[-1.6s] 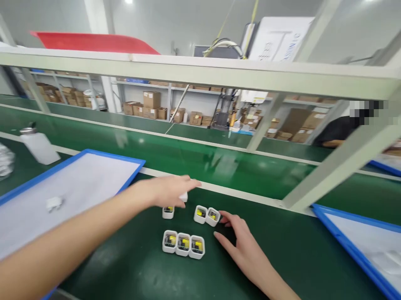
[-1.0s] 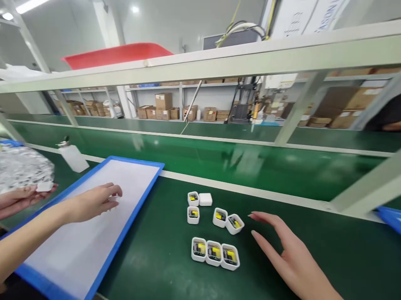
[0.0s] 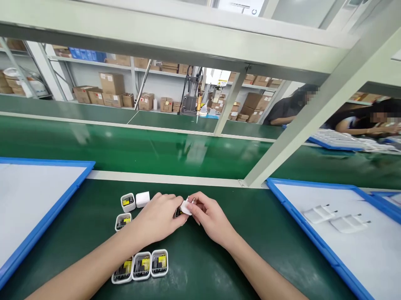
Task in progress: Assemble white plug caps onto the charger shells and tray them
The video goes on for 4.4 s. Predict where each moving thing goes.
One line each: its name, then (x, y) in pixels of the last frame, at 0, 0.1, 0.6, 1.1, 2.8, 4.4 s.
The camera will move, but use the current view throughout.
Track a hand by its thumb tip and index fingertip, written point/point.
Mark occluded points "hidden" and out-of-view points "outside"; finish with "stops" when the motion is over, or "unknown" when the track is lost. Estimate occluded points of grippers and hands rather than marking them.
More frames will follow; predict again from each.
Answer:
white charger shell: (164, 208) (164, 208) (164, 208) (164, 208) (164, 208) (180, 218)
white plug cap: (187, 208) (187, 205) (178, 209) (175, 209) hidden hidden
white plug cap: hidden hidden hidden hidden outside (175, 208)
left hand: (188, 214)/(178, 217) (191, 226)/(178, 219) (180, 222)/(172, 217) (180, 220)/(172, 216) (1, 218)/outside (179, 219)/(173, 214)
right hand: (186, 202)/(187, 206) (186, 202)/(187, 206) (184, 209)/(184, 216) (183, 211)/(189, 223) (182, 200)/(177, 195) (182, 210)/(179, 215)

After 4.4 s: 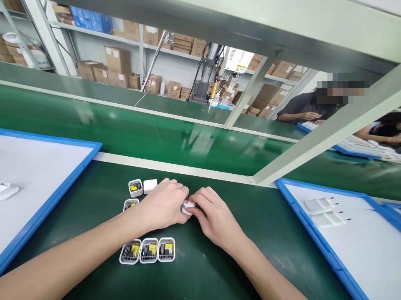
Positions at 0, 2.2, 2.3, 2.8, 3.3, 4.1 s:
white charger shell: (150, 186) (150, 186) (150, 186) (150, 186) (156, 189) (180, 192)
white plug cap: (8, 192) outside outside (190, 206) (176, 242) (170, 239)
left hand: (187, 212)/(181, 206) (18, 183)/(22, 171) (44, 177)/(49, 174) (190, 214)/(201, 185) (157, 192)/(162, 184) (179, 201)/(180, 194)
right hand: (191, 204)/(188, 208) (211, 186)/(214, 184) (207, 189)/(210, 187) (192, 207)/(187, 206) (177, 226)/(168, 224) (172, 241)/(167, 232)

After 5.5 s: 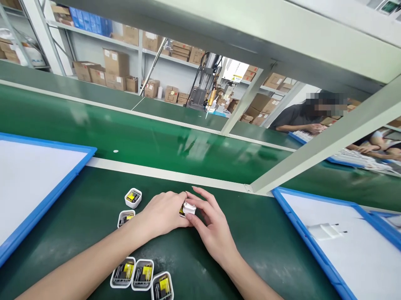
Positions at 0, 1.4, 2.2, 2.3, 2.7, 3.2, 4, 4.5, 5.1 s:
white charger shell: (184, 211) (186, 214) (252, 195) (243, 195) (231, 216) (207, 212) (188, 217) (189, 214) (192, 212)
white plug cap: (190, 208) (190, 211) (259, 188) (251, 189) (241, 207) (218, 207) (196, 213) (196, 211) (204, 205)
green circuit board with yellow transformer: (182, 211) hidden hidden hidden hidden hidden hidden hidden (194, 210)
left hand: (189, 218)/(186, 206) (190, 224)/(183, 213) (191, 228)/(190, 212) (193, 227)/(191, 212) (193, 224)/(191, 211) (211, 221)/(206, 219) (191, 223)/(188, 222) (194, 220)/(190, 218) (193, 221)/(188, 218)
right hand: (190, 210)/(188, 200) (187, 210)/(189, 211) (256, 184)/(253, 188) (256, 187)/(249, 188) (244, 204)/(237, 202) (216, 208)/(213, 203) (191, 217)/(191, 210) (190, 213)/(191, 209) (201, 205)/(204, 206)

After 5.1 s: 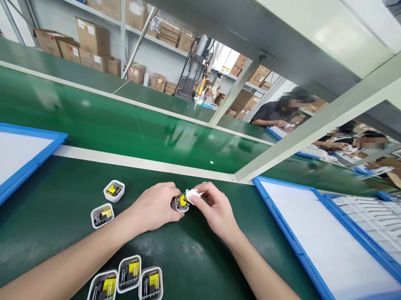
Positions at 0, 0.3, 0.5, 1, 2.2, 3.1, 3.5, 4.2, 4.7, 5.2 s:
green circuit board with yellow transformer: (182, 201) (182, 202) (181, 204) (182, 205) (184, 200) (183, 198) (182, 197) (182, 197) (182, 198) (183, 190)
left hand: (181, 212)/(176, 209) (181, 211)/(177, 209) (182, 212)/(179, 208) (189, 210)/(191, 208) (183, 211)/(192, 201) (180, 207)/(185, 185) (175, 206)/(185, 184) stops
right hand: (190, 196)/(193, 196) (191, 197)/(191, 197) (191, 198)/(189, 200) (195, 197)/(189, 197) (188, 203)/(190, 186) (189, 203)/(187, 185) stops

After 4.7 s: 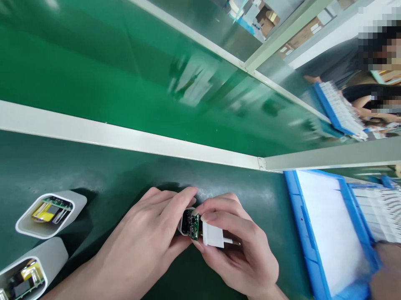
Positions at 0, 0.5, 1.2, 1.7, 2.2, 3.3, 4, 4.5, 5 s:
white charger shell: (185, 223) (184, 223) (185, 227) (185, 230) (182, 246) (177, 252) (181, 269) (183, 272) (179, 277)
white plug cap: (213, 234) (222, 234) (216, 235) (218, 232) (249, 242) (214, 276) (227, 292) (224, 292) (211, 296)
green circuit board with yellow transformer: (194, 226) (198, 225) (196, 229) (198, 226) (221, 236) (198, 282) outside outside outside
left hand: (181, 220)/(199, 195) (180, 221)/(198, 194) (180, 221)/(199, 201) (186, 227)/(202, 204) (188, 251)/(198, 206) (189, 266)/(169, 243) outside/(188, 263) outside/(189, 276) outside/(186, 283)
right hand: (200, 233)/(205, 222) (204, 233)/(213, 225) (205, 235)/(206, 232) (213, 236)/(209, 229) (227, 246)/(240, 239) (205, 282)/(201, 286) outside outside outside

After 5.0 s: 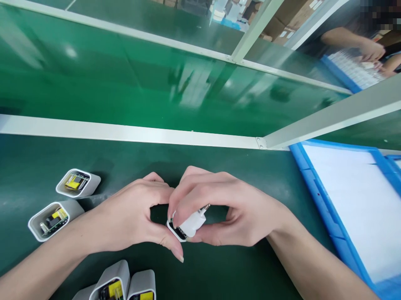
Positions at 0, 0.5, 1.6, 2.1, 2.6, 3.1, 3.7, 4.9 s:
white charger shell: (176, 229) (178, 227) (176, 208) (176, 209) (182, 210) (181, 215) (178, 215) (177, 214)
white plug cap: (192, 223) (186, 220) (185, 208) (188, 209) (204, 207) (221, 186) (188, 213) (184, 216)
green circuit board with yellow transformer: (178, 228) hidden hidden hidden (187, 210) (185, 214) (179, 216) hidden
left hand: (191, 253)/(183, 234) (192, 244)/(174, 225) (190, 220)/(186, 209) (192, 222)/(185, 211) (194, 224)/(189, 203) (183, 215)/(188, 206) (187, 226)/(180, 211) (184, 221)/(179, 210)
right hand: (187, 236)/(182, 232) (189, 241)/(181, 230) (193, 204)/(188, 202) (185, 208)/(189, 199) (211, 200)/(202, 185) (230, 175)/(221, 167) (182, 227)/(192, 215) (197, 217)/(191, 224)

